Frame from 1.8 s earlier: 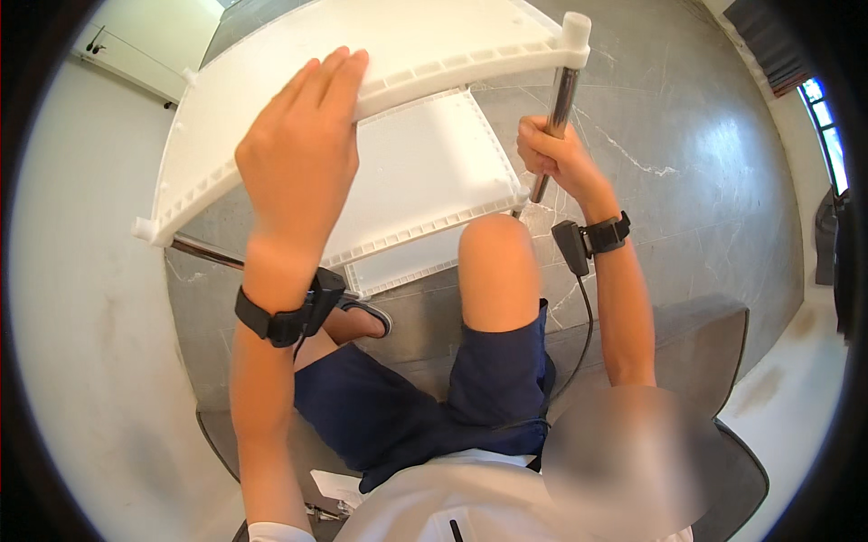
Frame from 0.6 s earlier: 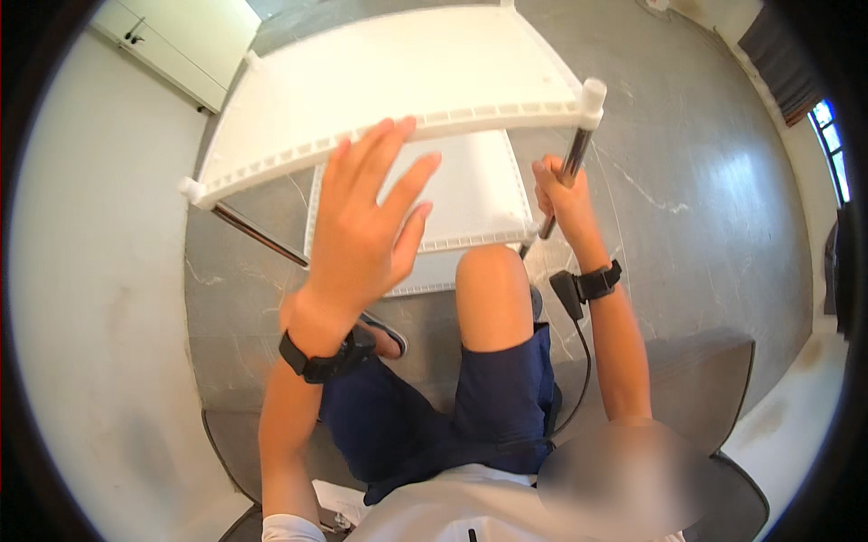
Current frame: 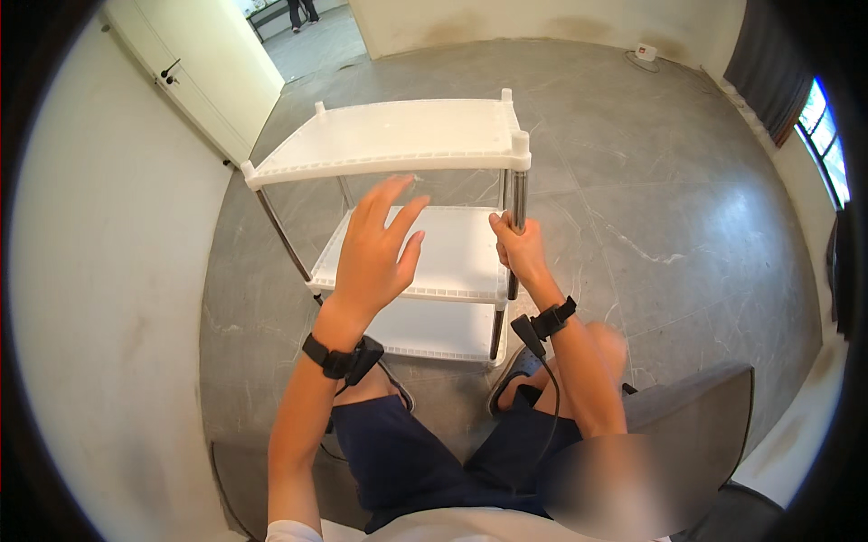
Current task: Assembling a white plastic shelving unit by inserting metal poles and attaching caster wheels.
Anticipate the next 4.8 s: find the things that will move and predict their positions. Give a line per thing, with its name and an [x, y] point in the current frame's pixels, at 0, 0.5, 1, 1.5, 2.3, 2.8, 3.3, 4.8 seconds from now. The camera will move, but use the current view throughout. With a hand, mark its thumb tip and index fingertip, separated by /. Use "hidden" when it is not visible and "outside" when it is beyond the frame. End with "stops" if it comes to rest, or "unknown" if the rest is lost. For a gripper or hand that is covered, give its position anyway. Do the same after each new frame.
white plastic shelving unit: [407, 210] [426, 184] [418, 202] [415, 200] [411, 197] [418, 193] [417, 192] [426, 189]
long metal pole: [517, 237] [513, 256] [506, 270] [509, 267] [500, 265] [511, 275] [500, 270] [511, 277]
left hand: [417, 230]/[428, 192] [456, 193]/[473, 158] [435, 193]/[483, 156] [443, 195]/[490, 157] [436, 205]/[487, 165] [453, 206]/[497, 157] [457, 206]/[505, 173] [462, 209]/[510, 175]
right hand: [489, 216]/[505, 240] [490, 257]/[464, 241] [469, 259]/[497, 276] [484, 257]/[495, 265] [474, 256]/[486, 271] [482, 264]/[474, 266] [465, 254]/[484, 275] [478, 263]/[477, 261]

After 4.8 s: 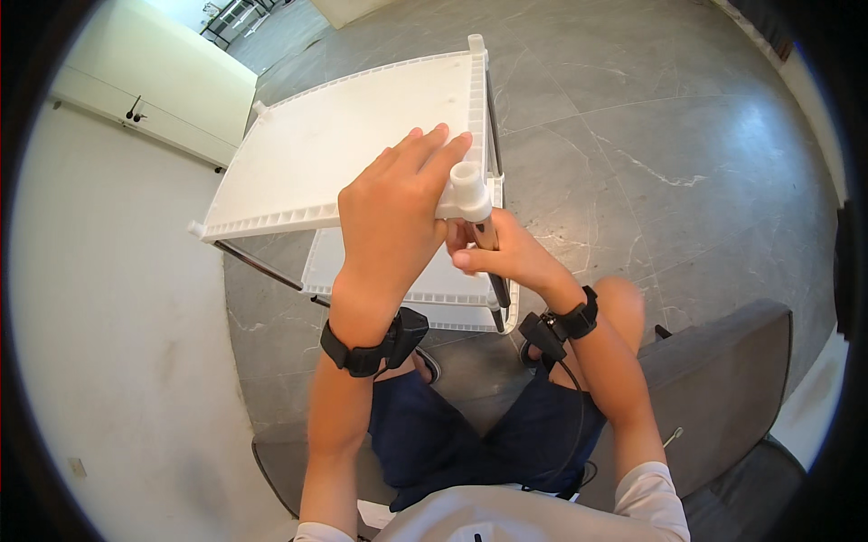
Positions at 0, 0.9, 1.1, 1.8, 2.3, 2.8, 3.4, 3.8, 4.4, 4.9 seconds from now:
white plastic shelving unit: [369, 183] [357, 184] [350, 182] [353, 175] [354, 176] [363, 178] [364, 200] [371, 198] [365, 191] [368, 187]
long metal pole: [494, 263] [491, 261] [487, 263] [482, 269] [482, 271] [485, 277] stops
left hand: [420, 193]/[465, 142] [428, 202]/[464, 151] [424, 203]/[463, 152] [411, 210]/[457, 156] [417, 211]/[461, 158] [420, 290]/[423, 254] [493, 331]/[490, 301] [489, 317]/[484, 300] [495, 323]/[489, 303] [465, 327]/[460, 304]
right hand: [449, 255]/[452, 249] [440, 253]/[460, 262] [438, 255]/[453, 261] [433, 272]/[471, 284] [447, 254]/[461, 269] [441, 289]/[453, 280] [448, 292]/[459, 294] [443, 277]/[485, 283] [435, 286]/[481, 288] [433, 286]/[475, 291]

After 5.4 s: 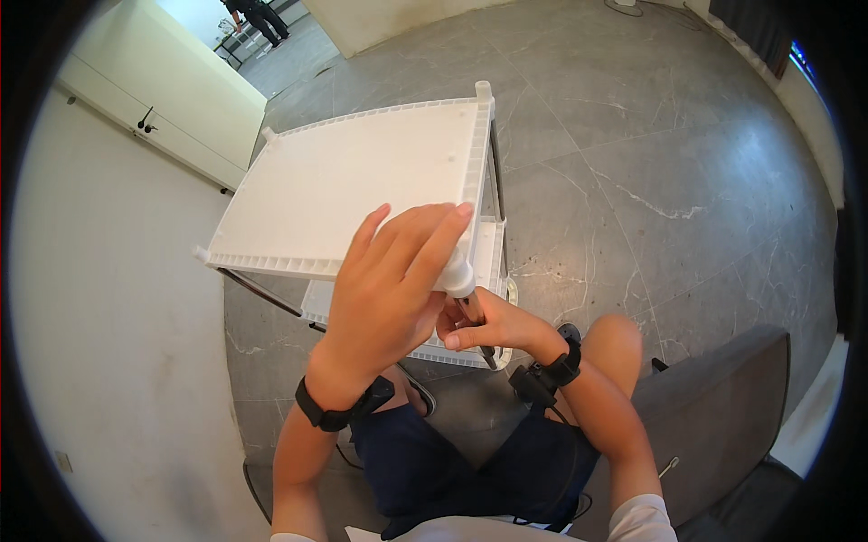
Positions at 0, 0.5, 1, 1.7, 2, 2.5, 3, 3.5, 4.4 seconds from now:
white plastic shelving unit: [366, 210] [362, 205] [367, 216] [366, 228] [368, 225] [366, 220] [366, 220] [360, 227] [380, 238]
long metal pole: [479, 325] [474, 323] [469, 309] [475, 334] [471, 316] [474, 305] [478, 314] [481, 330] [485, 311]
left hand: [434, 274]/[473, 209] [437, 265]/[493, 209] [440, 253]/[479, 210] [445, 276]/[474, 236] [444, 265]/[477, 224] [452, 259]/[485, 218] [462, 263]/[487, 234] [467, 290]/[487, 259] [474, 355]/[474, 333]
right hand: [438, 342]/[442, 332] [433, 338]/[467, 337] [433, 294]/[441, 304] [430, 348]/[438, 348] [425, 311]/[435, 319] [440, 292]/[448, 301] [438, 309]/[441, 302] [442, 345]/[436, 329] [443, 301]/[482, 314]

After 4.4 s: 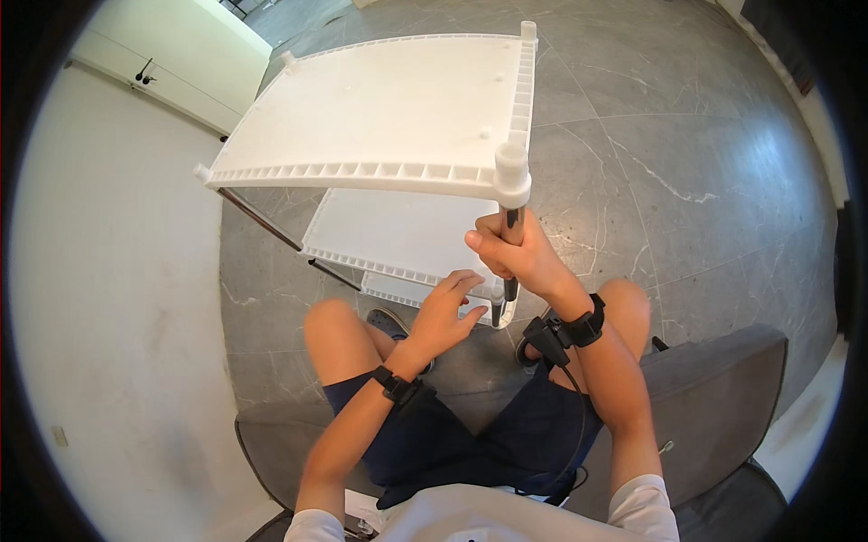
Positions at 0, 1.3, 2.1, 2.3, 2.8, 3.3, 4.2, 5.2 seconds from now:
white plastic shelving unit: [400, 163] [398, 166] [369, 153] [372, 139] [374, 148] [375, 145] [375, 146] [378, 167]
long metal pole: [511, 252] [507, 267] [509, 226] [513, 224] [523, 213] [557, 165] [571, 170] hidden
left hand: [485, 307]/[486, 284] [498, 313]/[498, 301] [505, 300]/[503, 257] [498, 297]/[498, 258] [287, 269]/[277, 250] [260, 265]/[243, 243] [323, 275]/[325, 268] [250, 188]/[237, 168]
right hand: [465, 237]/[506, 256] [462, 266]/[496, 275] [474, 217]/[480, 209] [482, 210]/[497, 207] [490, 196]/[512, 217] [544, 124]/[557, 142] [574, 115]/[579, 139] [593, 162]/[649, 154]

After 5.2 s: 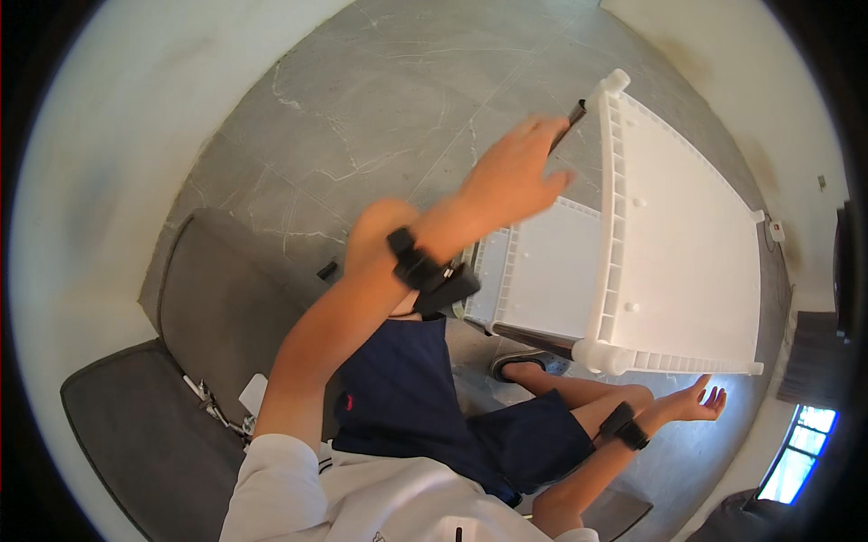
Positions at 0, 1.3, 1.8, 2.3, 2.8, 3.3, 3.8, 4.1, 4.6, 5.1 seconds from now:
bunch of short metal tubes and caster wheels: [224, 413] [224, 413] [224, 413] [228, 416] [248, 405] [248, 405] [239, 408] [243, 400] [248, 403] [231, 432]
left hand: [572, 158]/[567, 113] [203, 370]/[194, 366] [242, 420]/[233, 431] [244, 416]/[245, 425] [225, 392]/[214, 396] [218, 389]/[210, 398] [234, 406]/[233, 402] [266, 409]/[257, 400] [277, 418]/[264, 399] [239, 437]/[230, 432]
right hand: [710, 374]/[724, 392] [673, 338]/[687, 330] [664, 332]/[673, 322] [640, 331]/[642, 321] [628, 335]/[627, 321] [607, 338]/[606, 325] [596, 327]/[594, 318] [592, 332]/[589, 322] [582, 336]/[578, 327] [587, 336]/[583, 328]

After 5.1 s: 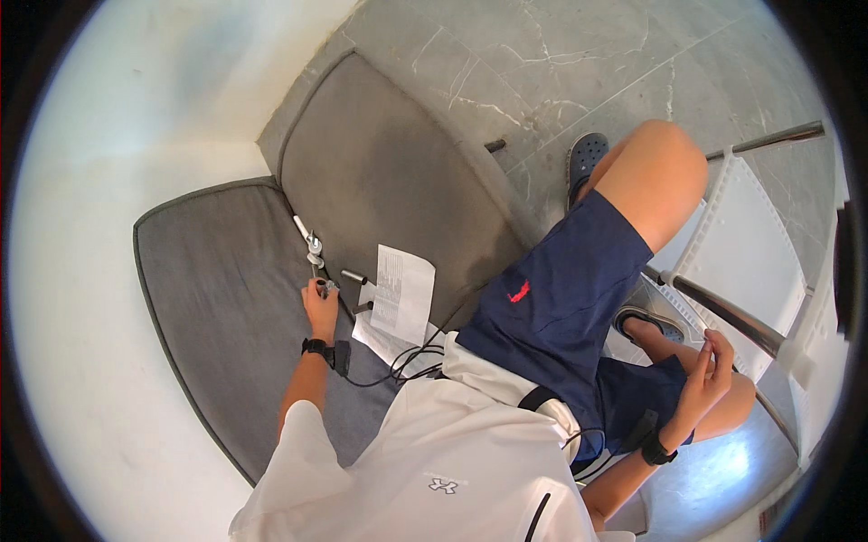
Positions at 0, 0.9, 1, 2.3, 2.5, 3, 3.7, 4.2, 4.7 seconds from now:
bunch of short metal tubes and caster wheels: [332, 287] [327, 286] [332, 288] [357, 283] [333, 245] hidden [832, 347] [831, 336] [831, 336]
left hand: [333, 292]/[325, 285] [331, 287]/[323, 282] [333, 288]/[325, 281] [352, 279]/[345, 273] [344, 239]/[337, 228] unknown
right hand: [710, 345]/[711, 336] [705, 345]/[705, 336] [704, 346]/[704, 336] [698, 345]/[699, 336] [695, 337]/[698, 331] [687, 336]/[690, 328] [756, 439]/[775, 442] [791, 418]/[812, 417] [712, 378]/[716, 370]

